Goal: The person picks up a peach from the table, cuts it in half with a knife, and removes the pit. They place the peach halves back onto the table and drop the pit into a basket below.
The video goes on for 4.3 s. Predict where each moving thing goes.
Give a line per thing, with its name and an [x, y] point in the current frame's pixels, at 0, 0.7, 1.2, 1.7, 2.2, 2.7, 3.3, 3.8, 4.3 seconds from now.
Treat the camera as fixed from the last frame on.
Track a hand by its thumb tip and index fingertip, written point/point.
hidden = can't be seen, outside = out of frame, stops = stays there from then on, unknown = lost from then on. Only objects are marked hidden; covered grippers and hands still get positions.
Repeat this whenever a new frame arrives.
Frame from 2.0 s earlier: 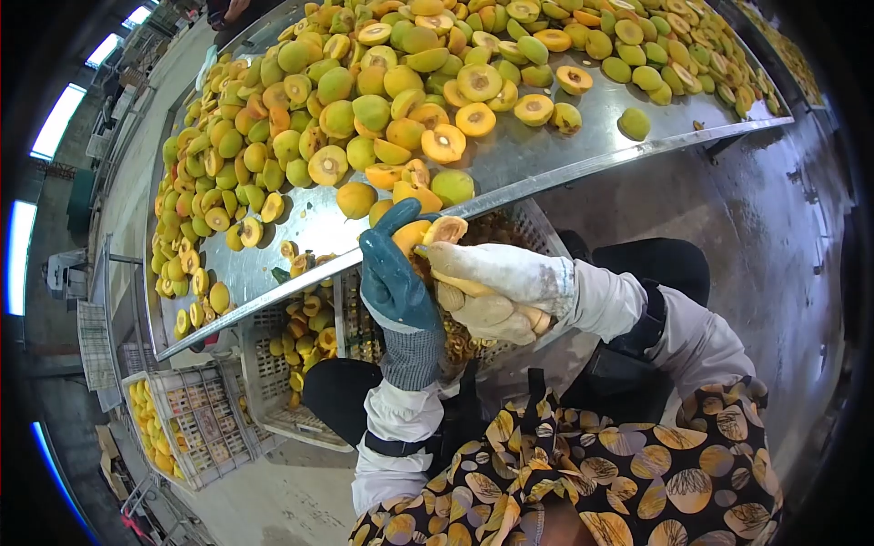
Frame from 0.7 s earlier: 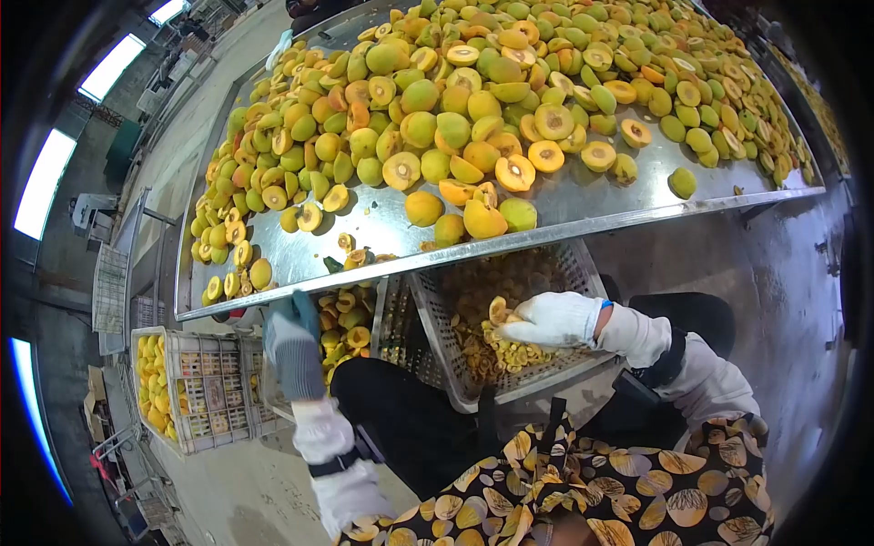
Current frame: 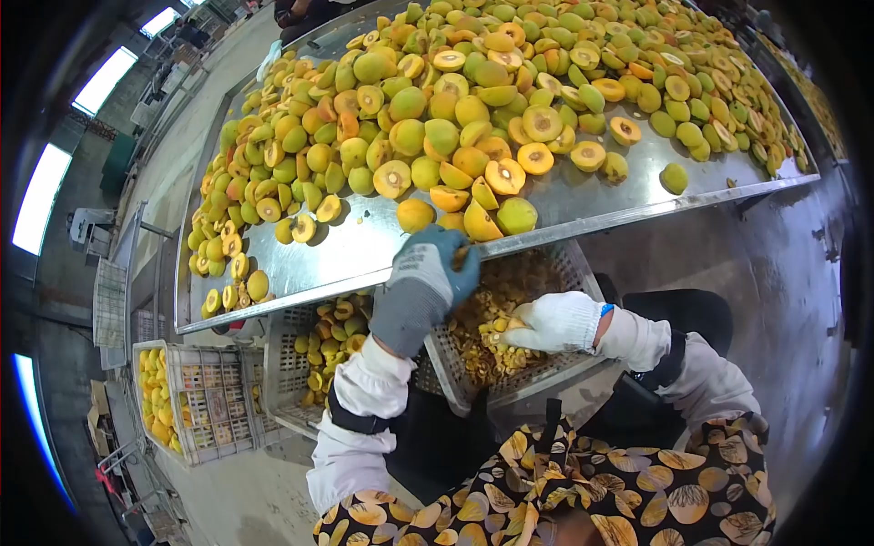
wooden-handled pitting knife: [518, 324] [533, 326] [533, 328] [507, 291] [520, 313] [512, 325] [517, 290] [515, 281] [508, 280]
yellow peach half: [329, 209] [360, 209] [463, 282] [484, 279] [478, 278] hidden hidden hidden hidden
yellow peach half: [305, 228] [305, 228] [305, 228] [305, 228] [305, 228] [305, 228] [470, 253] [522, 262] [519, 254]
left hand: [474, 247]/[455, 241] [361, 197]/[343, 204] [447, 264]/[460, 246] [446, 270]/[479, 247] [445, 263]/[487, 250] [275, 243]/[255, 246] [434, 248]/[451, 226] [480, 258]/[482, 237] [481, 264]/[474, 242]
right hand: [506, 341]/[533, 332] [527, 338]/[552, 327] [501, 292]/[505, 332] [495, 304]/[507, 304] [495, 277]/[511, 331] [502, 343]/[527, 330] [499, 282]/[503, 315] [502, 296]/[517, 292] [495, 307]/[500, 293]

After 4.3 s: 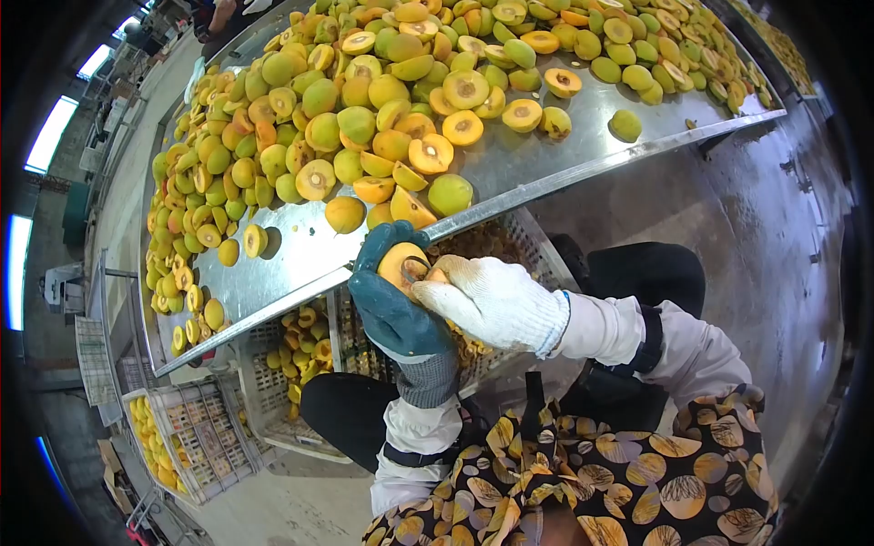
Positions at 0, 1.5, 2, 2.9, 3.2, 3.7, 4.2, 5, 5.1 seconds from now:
wooden-handled pitting knife: [436, 276] [497, 329] [457, 313] [464, 298] [443, 276] [444, 283] [452, 269] [488, 311] [488, 313]
yellow peach half: [403, 268] [444, 282] hidden hidden hidden hidden hidden hidden hidden
pale yellow peach half: [255, 242] [255, 242] [255, 242] [404, 279] [403, 279] [421, 279] [431, 257] [456, 271] [456, 274]
left hand: [394, 268]/[388, 241] [380, 270]/[448, 254] [261, 304]/[274, 312] [407, 260]/[388, 226] [336, 271]/[389, 230] [355, 261]/[418, 237] [394, 254]/[418, 228] [426, 246]/[460, 244] [429, 261]/[452, 246]
right hand: [422, 310]/[432, 289] [447, 296]/[481, 348] [454, 334]/[480, 309] [421, 252]/[431, 290] [431, 298]/[462, 278] [433, 300]/[463, 291] [437, 284]/[454, 287] [450, 277]/[472, 329] [453, 271]/[480, 327]

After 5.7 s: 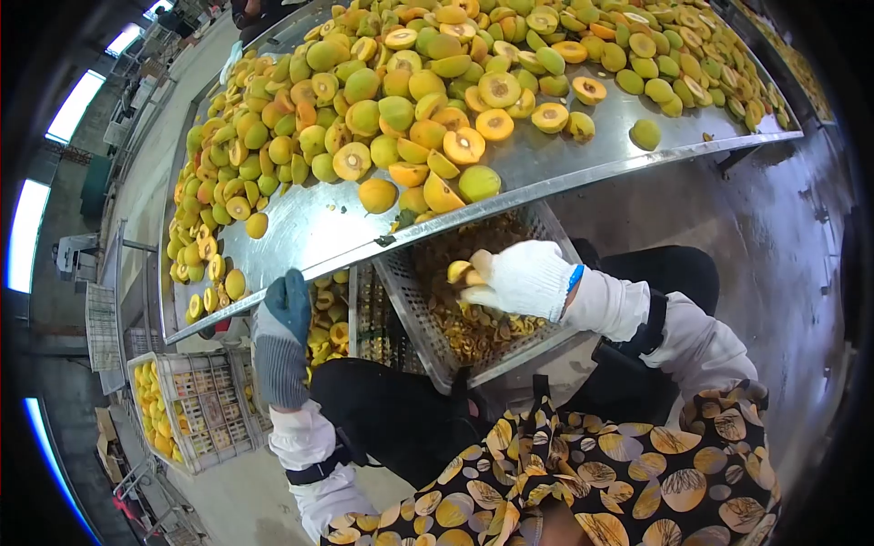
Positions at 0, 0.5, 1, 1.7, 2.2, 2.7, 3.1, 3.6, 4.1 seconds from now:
wooden-handled pitting knife: [474, 277] [479, 258] [465, 251] [480, 245] [515, 284] [505, 282] [462, 295] [495, 260] [517, 270]
round orange peach half: [377, 195] [356, 185] [426, 254] [457, 240] [466, 241] [467, 243] [422, 285] hidden hidden
large orange-yellow peach half: [441, 194] [441, 194] [441, 194] [441, 194] [441, 194] [441, 194] [441, 194] [455, 173] [442, 240]
left hand: [299, 273]/[298, 285] [369, 184]/[364, 171] [381, 225]/[433, 223] [445, 237]/[451, 221] [437, 238]/[459, 217] [422, 230]/[470, 218] [400, 242]/[429, 253] [468, 171]/[441, 174] [419, 229]/[435, 206]
right hand: [466, 300]/[492, 275] [466, 276]/[489, 285] [448, 271]/[477, 259] [468, 259]/[483, 262] [479, 252]/[497, 295] [473, 246]/[497, 298] [458, 317]/[479, 285] [486, 278]/[511, 261] [485, 226]/[493, 284]

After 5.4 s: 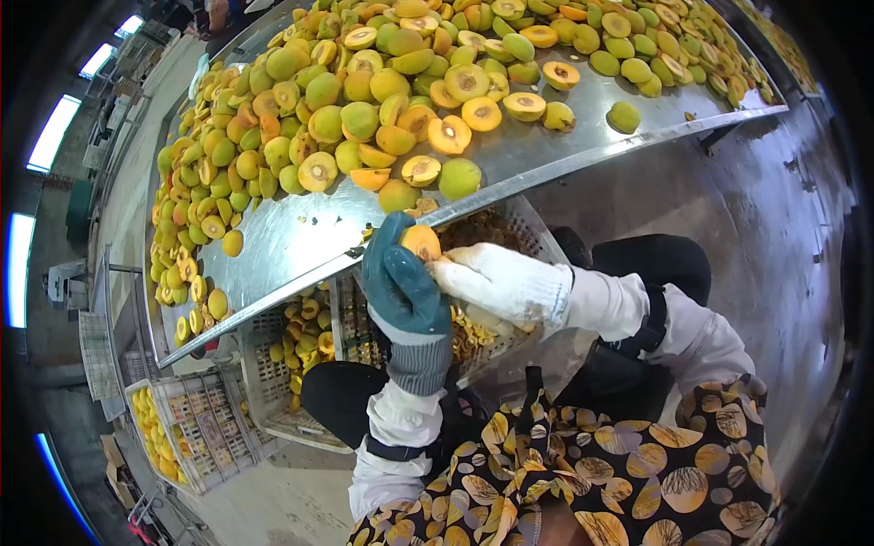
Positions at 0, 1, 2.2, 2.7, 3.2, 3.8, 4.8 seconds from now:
wooden-handled pitting knife: [464, 277] [491, 314] [458, 255] [442, 245] [433, 246] [468, 286] [488, 284]
large orange-yellow peach half: [421, 246] [452, 261] hidden hidden hidden hidden hidden
yellow-green peach half: [317, 172] [317, 172] [321, 186] [402, 250] [397, 249] [401, 243] [412, 251]
left hand: [395, 256]/[393, 223] [408, 258]/[436, 226] [337, 189]/[310, 185] [415, 234]/[396, 215] [375, 231]/[386, 209] [374, 239]/[386, 212] [388, 239]/[408, 203]
right hand: [429, 269]/[448, 298] [455, 275]/[473, 333] [442, 274]/[460, 263] [429, 269]/[454, 246] [418, 260]/[448, 255] [422, 256]/[444, 304] [443, 245]/[467, 296]

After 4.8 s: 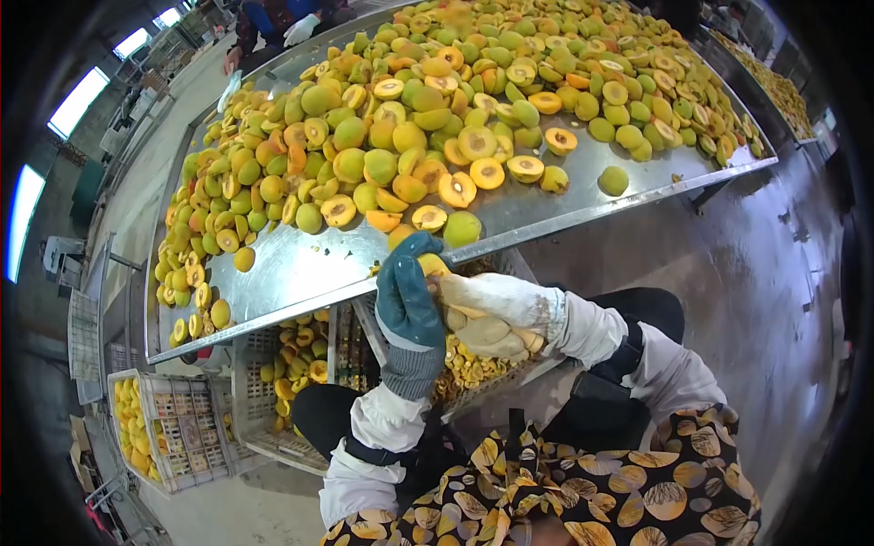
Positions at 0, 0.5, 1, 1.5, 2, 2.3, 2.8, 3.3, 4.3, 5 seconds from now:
wooden-handled pitting knife: [481, 315] [477, 323] [487, 323] [470, 333] [481, 308] [487, 295] [496, 274] [464, 315] [419, 292] [423, 288]
yellow-green peach half: [433, 269] [433, 275] [439, 271] [429, 286] hidden hidden hidden hidden hidden hidden
orange peach half: hidden hidden hidden hidden hidden hidden [342, 284] [138, 342] [383, 290] [397, 277]
left hand: [404, 269]/[420, 243] [413, 270]/[422, 248] [419, 265]/[434, 245] [401, 270]/[431, 267] [317, 221]/[309, 222] unknown
right hand: [447, 279]/[462, 325] [437, 292]/[460, 335] [445, 292]/[459, 334] [435, 306]/[444, 349] [460, 347]/[470, 338] unknown

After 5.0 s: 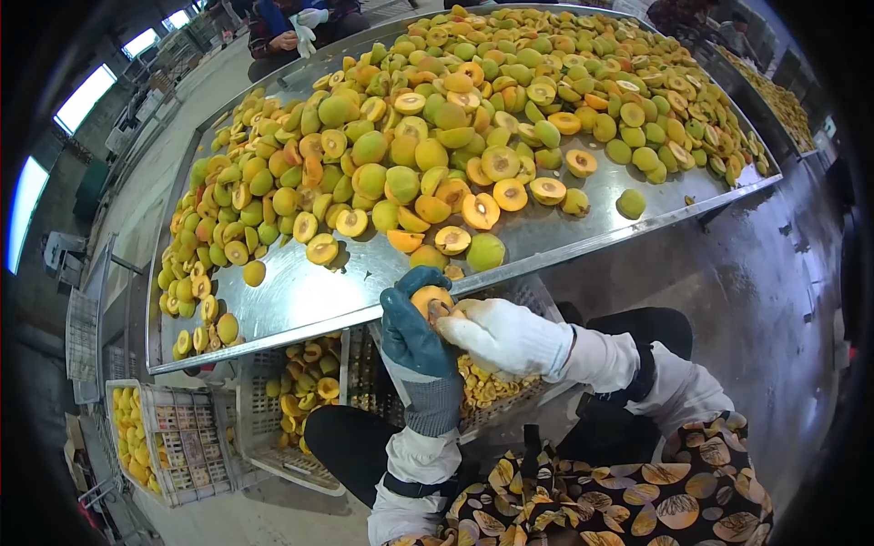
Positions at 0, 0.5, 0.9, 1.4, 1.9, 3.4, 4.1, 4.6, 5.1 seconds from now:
wooden-handled pitting knife: [456, 315] [488, 349] [487, 346] [473, 352] [474, 334] [494, 342] [501, 338] [504, 340] [522, 349]
orange peach half: [432, 304] [443, 310] [451, 303] hidden hidden hidden hidden hidden hidden
yellow peach half: [322, 248] [322, 248] [322, 248] [322, 248] [371, 285] [449, 299] [457, 291] [465, 294] [489, 295]
left hand: [383, 301]/[427, 276] [397, 281]/[450, 281] [408, 269]/[465, 285] [276, 306]/[264, 323] [364, 267]/[372, 264] [409, 299]/[445, 272] [432, 302]/[447, 265] [439, 291]/[461, 266] [446, 284]/[487, 271]
right hand: [446, 323]/[462, 346] [455, 321]/[468, 365] [457, 310]/[470, 357] [469, 367]/[491, 352] [454, 300]/[446, 364] [463, 301]/[473, 353] [468, 302]/[478, 350] [469, 308]/[480, 353] [486, 313]/[494, 363]

